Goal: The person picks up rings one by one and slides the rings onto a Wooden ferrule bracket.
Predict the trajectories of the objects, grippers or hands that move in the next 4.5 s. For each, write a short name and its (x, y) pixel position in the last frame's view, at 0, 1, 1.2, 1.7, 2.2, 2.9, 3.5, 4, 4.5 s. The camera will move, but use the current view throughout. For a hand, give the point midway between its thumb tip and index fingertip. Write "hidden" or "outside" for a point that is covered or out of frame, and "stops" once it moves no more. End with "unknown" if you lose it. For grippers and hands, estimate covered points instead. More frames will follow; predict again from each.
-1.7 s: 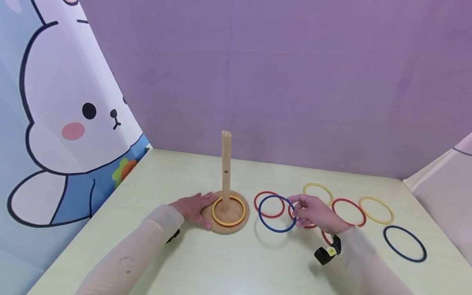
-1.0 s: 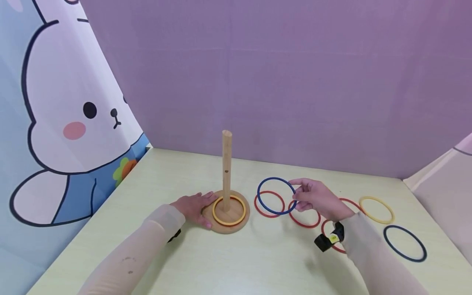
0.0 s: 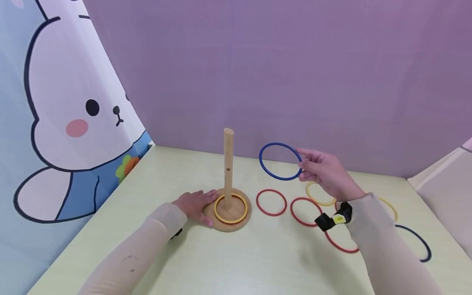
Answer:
blue plastic ring: (281, 161) (271, 135) (269, 131) (260, 130) (247, 134) (236, 148) (237, 161) (237, 170) (236, 179)
right hand: (296, 158) (289, 134) (287, 131) (278, 129) (265, 133) (253, 146) (252, 158) (251, 167) (251, 177)

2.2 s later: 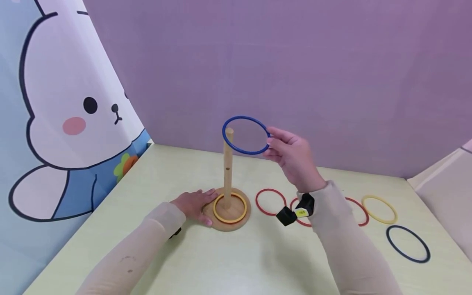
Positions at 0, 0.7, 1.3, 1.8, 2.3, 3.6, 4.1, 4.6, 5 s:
blue plastic ring: (246, 135) (235, 149) (235, 162) (236, 171) (235, 180) (231, 204) stops
right hand: (265, 134) (253, 147) (251, 159) (250, 168) (250, 178) (242, 198) (242, 199) stops

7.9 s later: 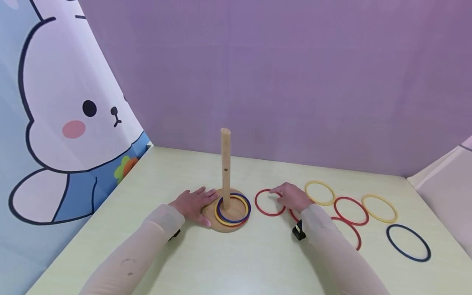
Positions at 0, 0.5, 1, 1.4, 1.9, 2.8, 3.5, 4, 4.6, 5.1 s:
red plastic ring: (270, 202) (270, 202) (268, 205) (267, 207) (267, 208) (272, 215) (275, 205) (276, 200) (277, 181) (274, 159)
right hand: (273, 198) (272, 197) (270, 198) (272, 202) (274, 204) (280, 210) (287, 202) (290, 194) (291, 176) (291, 155)

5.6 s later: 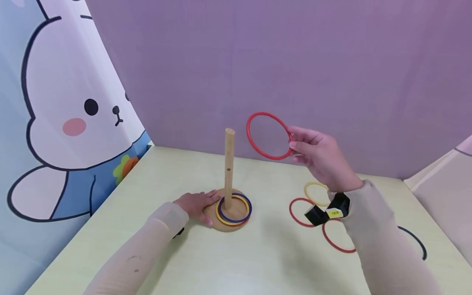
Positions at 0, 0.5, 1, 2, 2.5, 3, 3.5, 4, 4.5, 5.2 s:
red plastic ring: (270, 136) (259, 121) (249, 117) (235, 137) (236, 146) (238, 154) (239, 165) (235, 176) (234, 193) (233, 206)
right hand: (285, 136) (275, 122) (267, 120) (252, 135) (252, 141) (253, 150) (253, 162) (247, 172) (247, 190) (246, 202)

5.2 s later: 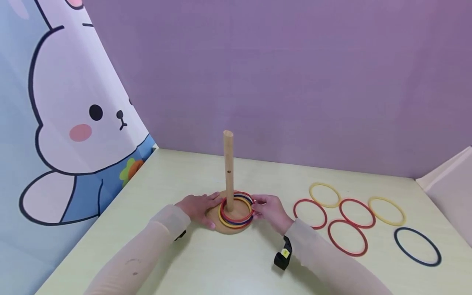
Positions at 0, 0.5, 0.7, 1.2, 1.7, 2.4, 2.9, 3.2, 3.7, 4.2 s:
red plastic ring: (310, 214) (310, 214) (310, 214) (310, 214) (310, 214) (310, 214) (310, 211) (308, 213) (301, 215) (290, 203)
right hand: (249, 202) (249, 204) (249, 204) (258, 197) (291, 186) (309, 201) (314, 202) (311, 205) (306, 208) (298, 196)

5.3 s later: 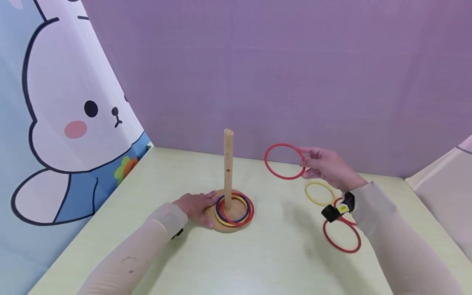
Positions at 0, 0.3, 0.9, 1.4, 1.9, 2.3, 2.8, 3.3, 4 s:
red plastic ring: (285, 161) (285, 151) (274, 128) (251, 132) (237, 139) (238, 149) (240, 160) (240, 170) (234, 189)
right hand: (299, 157) (299, 147) (288, 128) (268, 130) (254, 136) (253, 146) (255, 156) (253, 166) (246, 184)

